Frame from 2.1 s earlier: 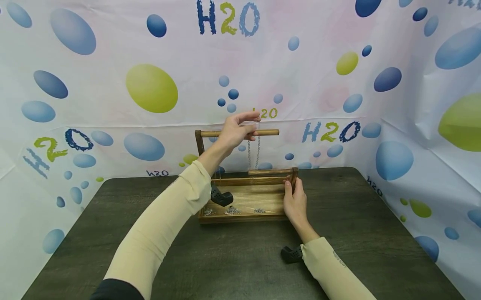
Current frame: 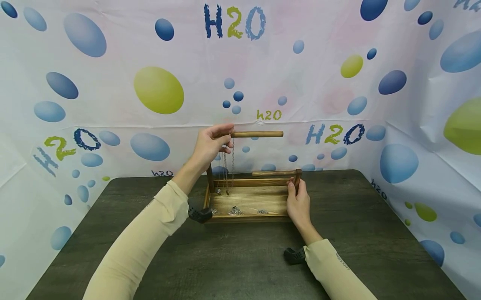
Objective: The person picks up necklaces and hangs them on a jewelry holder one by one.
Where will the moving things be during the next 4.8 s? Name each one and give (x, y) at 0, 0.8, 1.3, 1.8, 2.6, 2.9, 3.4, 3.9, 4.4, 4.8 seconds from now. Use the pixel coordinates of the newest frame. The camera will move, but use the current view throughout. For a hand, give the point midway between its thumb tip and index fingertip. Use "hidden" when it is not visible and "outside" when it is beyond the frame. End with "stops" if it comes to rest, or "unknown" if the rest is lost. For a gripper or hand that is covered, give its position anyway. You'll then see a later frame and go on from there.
left hand: (231, 131) (237, 141) (239, 148) (237, 152) (234, 155) (233, 159) (228, 160) (223, 173) (225, 193) (223, 202)

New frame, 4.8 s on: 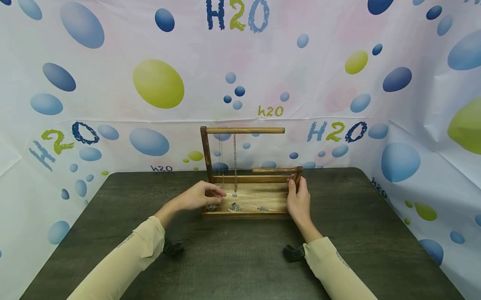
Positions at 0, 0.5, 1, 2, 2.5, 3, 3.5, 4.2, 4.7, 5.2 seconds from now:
left hand: (223, 199) (221, 209) (218, 210) (217, 210) (215, 210) (214, 210) (213, 210) (213, 210) (215, 206) (220, 201)

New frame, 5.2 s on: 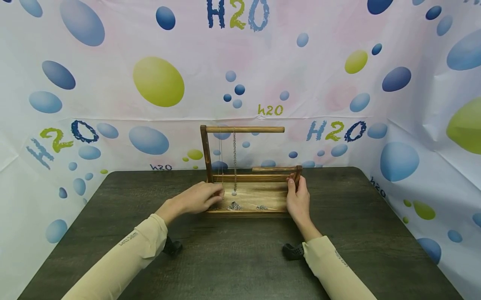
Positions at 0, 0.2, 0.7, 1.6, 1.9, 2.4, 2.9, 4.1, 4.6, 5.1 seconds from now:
thin silver necklace: (219, 203) (220, 201) (222, 198) (223, 183) (224, 180) (228, 173) (233, 166) (246, 157) (250, 157) (255, 156)
left hand: (219, 200) (222, 198) (225, 189) (221, 166) (222, 163) (229, 152) (236, 141) (248, 127) (254, 129) (260, 129)

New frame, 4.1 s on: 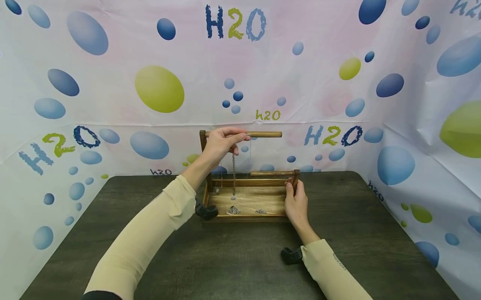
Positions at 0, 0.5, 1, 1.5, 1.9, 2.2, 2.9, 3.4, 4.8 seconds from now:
thin silver necklace: (246, 163) (249, 162) (254, 161) (262, 160) (271, 159) (276, 158) (276, 155) (272, 155) (252, 156)
left hand: (247, 133) (253, 134) (258, 134) (267, 133) (277, 132) (284, 131) (284, 127) (278, 127) (254, 128)

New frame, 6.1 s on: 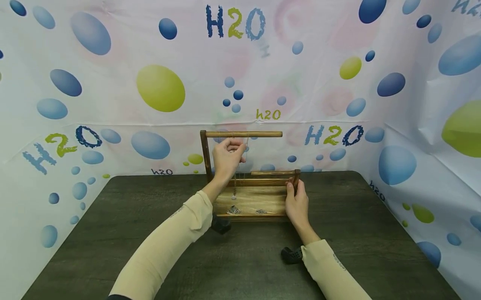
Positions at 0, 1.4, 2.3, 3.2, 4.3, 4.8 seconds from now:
left hand: (244, 144) (242, 168) (241, 174) (238, 201) (236, 210) (236, 209)

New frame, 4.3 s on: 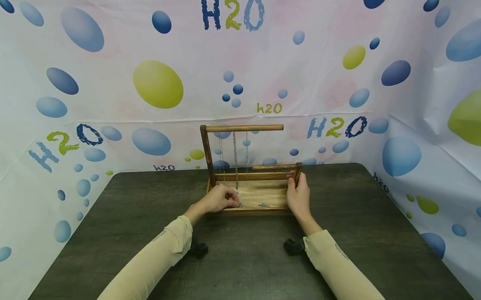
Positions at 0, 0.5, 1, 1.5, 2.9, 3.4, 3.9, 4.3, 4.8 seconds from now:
chunky silver chain necklace: (237, 204) (237, 203) (237, 201) (234, 195) (228, 176) (229, 173) (228, 171) (228, 170) (230, 167)
left hand: (238, 205) (238, 204) (236, 195) (230, 182) (227, 157) (228, 153) (228, 150) (230, 148) (232, 147)

